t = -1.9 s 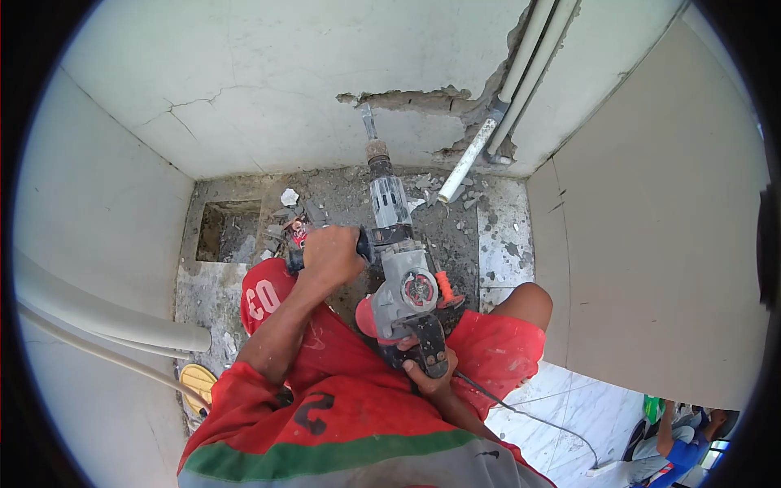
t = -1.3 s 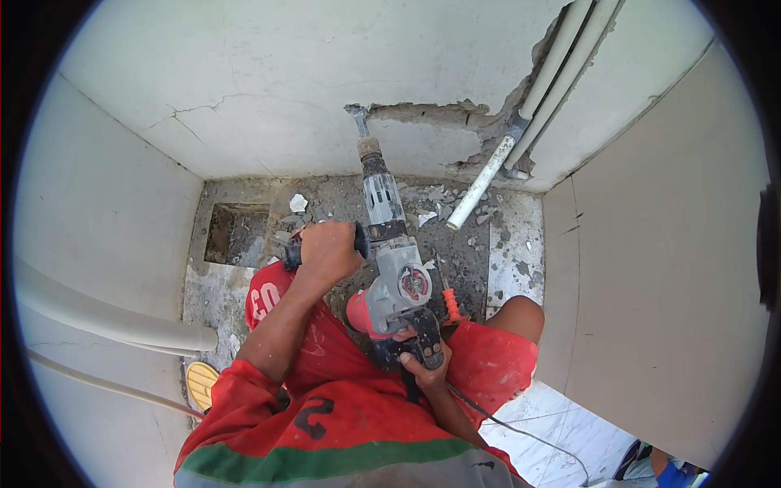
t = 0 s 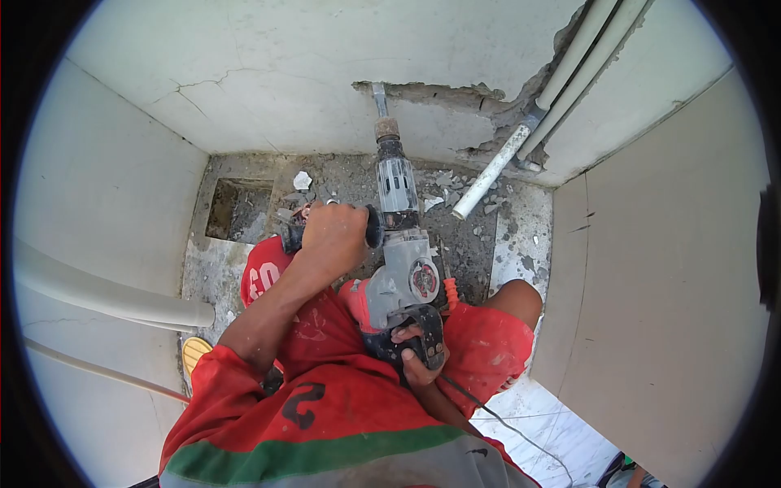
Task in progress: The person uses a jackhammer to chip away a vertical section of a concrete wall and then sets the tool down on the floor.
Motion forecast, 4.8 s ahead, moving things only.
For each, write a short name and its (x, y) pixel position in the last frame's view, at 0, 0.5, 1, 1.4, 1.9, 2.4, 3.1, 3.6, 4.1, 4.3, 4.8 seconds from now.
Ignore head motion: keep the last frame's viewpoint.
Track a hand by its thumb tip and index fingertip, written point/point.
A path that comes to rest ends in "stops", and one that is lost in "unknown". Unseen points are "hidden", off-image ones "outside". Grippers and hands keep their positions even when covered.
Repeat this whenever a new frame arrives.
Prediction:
red and grey jackhammer: (406, 256) (401, 244) (411, 288) (411, 258) (416, 263) (415, 256) (427, 264) (421, 431) hidden hidden (654, 478)
left hand: (356, 239)/(353, 226) (354, 226)/(348, 216) (368, 281)/(362, 268) (366, 247)/(359, 232) (373, 256)/(367, 240) (371, 253)/(365, 238) (370, 257)/(365, 247) (336, 376)/(338, 357) (113, 376)/(123, 335) unknown
right hand: (406, 353)/(411, 330) (400, 340)/(408, 319) (412, 383)/(417, 361) (412, 351)/(418, 330) (420, 359)/(421, 339) (426, 354)/(422, 333) (432, 377)/(443, 344) outside unknown

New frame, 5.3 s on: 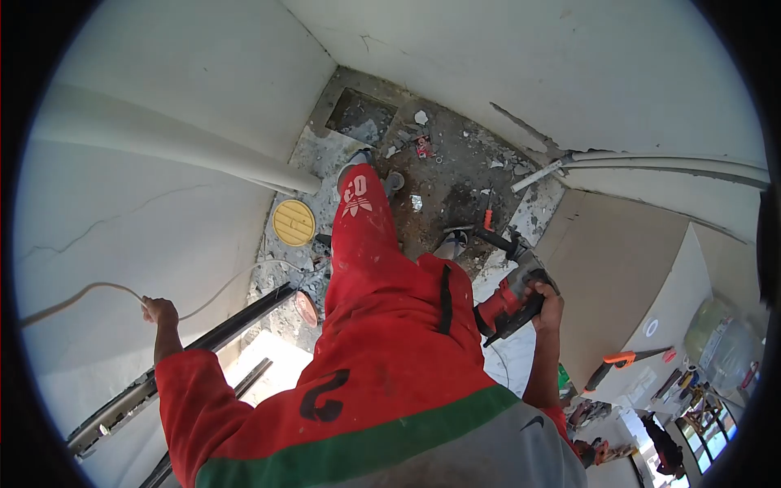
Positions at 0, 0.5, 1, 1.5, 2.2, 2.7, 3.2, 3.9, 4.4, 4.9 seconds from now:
red and grey jackhammer: (522, 278) (461, 211) (425, 221) (432, 206) (429, 185) (429, 182) (432, 183) (456, 196) (427, 188) (420, 178)
long beige cable: (137, 296) hidden hidden hidden hidden hidden (360, 244) stops
left hand: (163, 317)/(158, 320) (272, 186)/(276, 181) (404, 207)/(400, 202) (430, 192)/(427, 187) (440, 180)/(437, 170) (439, 176)/(436, 166) (438, 171)/(437, 162) (459, 176)/(458, 168) (430, 177)/(431, 164) (429, 171)/(428, 158)
right hand: (539, 284)/(536, 281) (454, 238)/(460, 233) (416, 263)/(423, 253) (421, 245)/(418, 236) (415, 216)/(415, 208) (409, 211)/(408, 204) (408, 213)/(408, 205) (441, 232)/(438, 224) (400, 226)/(404, 219) (393, 210)/(394, 202)

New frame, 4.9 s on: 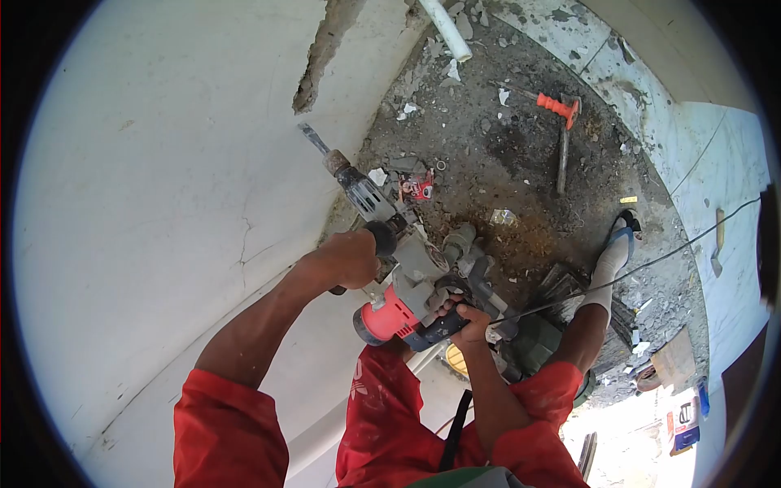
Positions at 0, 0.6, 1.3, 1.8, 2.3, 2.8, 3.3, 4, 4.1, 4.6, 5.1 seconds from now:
red and grey jackhammer: (411, 259) (409, 255) (401, 247) (430, 261) (409, 272) (417, 257) (399, 261) (372, 265) (383, 264) (389, 263) (393, 255)
left hand: (376, 265)/(360, 253) (377, 257)/(359, 249) (268, 196)/(334, 196) (318, 242)/(378, 247) (325, 226)/(382, 242) (346, 199)/(393, 223) (353, 206)/(384, 232) (288, 225)/(347, 239) (323, 196)/(364, 223) (310, 205)/(356, 229) (320, 192)/(364, 216)
right hand: (462, 309)/(454, 297) (457, 297)/(447, 290) (475, 282)/(460, 284) (511, 298)/(499, 295) (471, 307)/(459, 306) (471, 288)/(464, 292) (451, 294)/(443, 299) (433, 301)/(422, 301) (440, 296)/(427, 299) (455, 307)/(445, 304) (464, 295)/(455, 294)

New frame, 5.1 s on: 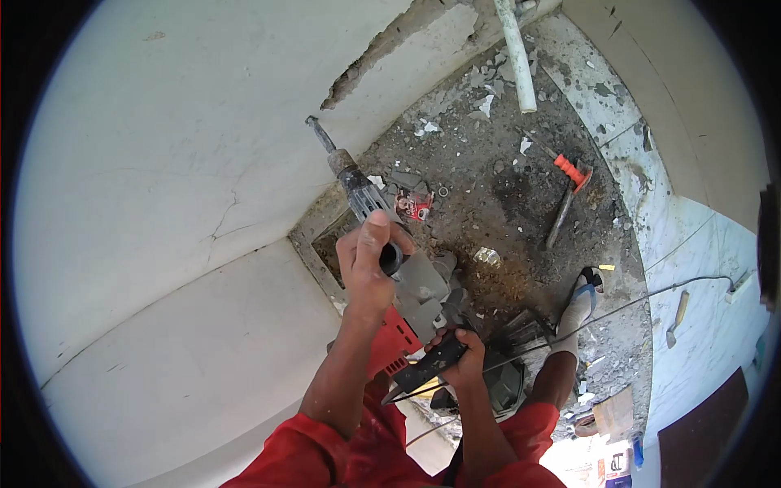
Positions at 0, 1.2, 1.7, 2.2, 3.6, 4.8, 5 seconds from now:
red and grey jackhammer: (414, 281) (505, 298) (415, 313) (388, 335) (376, 321) (366, 310) (384, 335)
left hand: (383, 206)/(412, 240) (517, 226)/(517, 255) (383, 265)/(402, 298) (359, 266)/(370, 292) (355, 260)/(361, 284) (355, 271)/(358, 296) (360, 267)/(362, 294)
right hand: (460, 327)/(449, 324) (540, 332)/(528, 331) (467, 350)/(455, 348) (435, 341)/(422, 341) (424, 335)/(417, 336) (425, 337)/(414, 339) (423, 345)/(413, 347)

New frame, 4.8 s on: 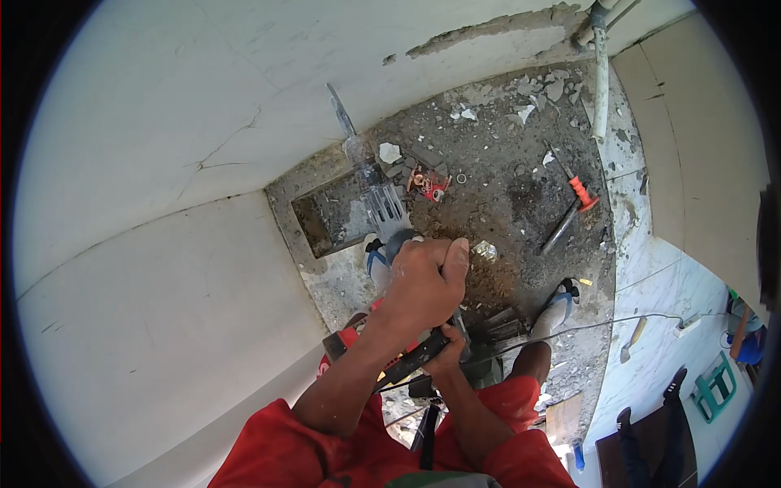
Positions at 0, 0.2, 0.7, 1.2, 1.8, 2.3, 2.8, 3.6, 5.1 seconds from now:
red and grey jackhammer: (409, 287) (427, 317) (412, 319) (415, 311) (417, 294) (423, 270) (431, 281) (431, 271) (459, 289)
left hand: (461, 238)/(445, 269) (456, 235)/(443, 267) (443, 252)/(433, 288) (466, 234)/(451, 267) (465, 224)/(442, 255) (431, 241)/(438, 236) (413, 233)/(440, 247) (405, 246)/(437, 253) (299, 265)/(355, 294)
right hand: (446, 322)/(433, 324) (444, 330)/(433, 332) (444, 342)/(431, 342) (438, 326)/(427, 328) (441, 313)/(430, 315) (449, 306)/(438, 307) (454, 327)/(445, 323) (456, 320)/(449, 317) (499, 357)/(503, 339)

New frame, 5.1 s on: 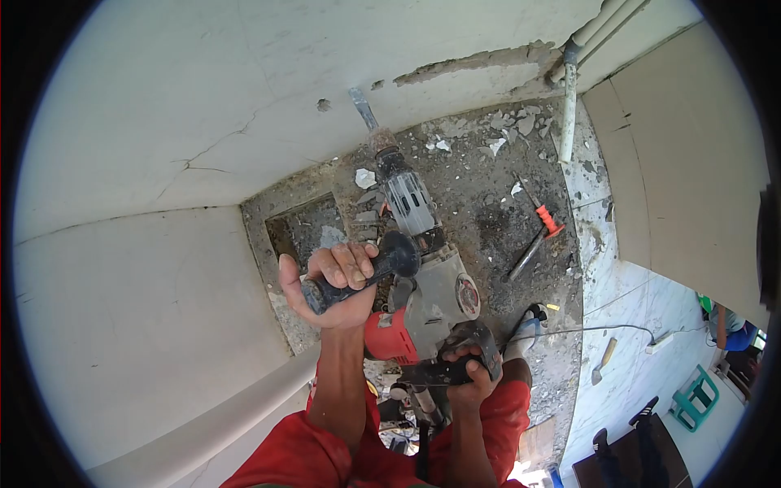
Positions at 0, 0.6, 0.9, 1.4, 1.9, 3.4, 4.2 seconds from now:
red and grey jackhammer: (433, 290) (426, 266) (433, 251) (417, 227) (434, 303) (401, 257) (267, 84)
left hand: (282, 256)/(335, 284) (271, 235)/(314, 262) (242, 201)/(285, 220) (229, 118)/(271, 121) (229, 256)/(280, 279) (231, 223)/(267, 245) (171, 113)/(187, 97)
right hand: (473, 364)/(476, 348) (458, 362)/(461, 348) (473, 376)/(479, 360) (537, 378)/(516, 356) (480, 440)/(483, 415) (452, 387)/(455, 368) (670, 469)/(579, 285)

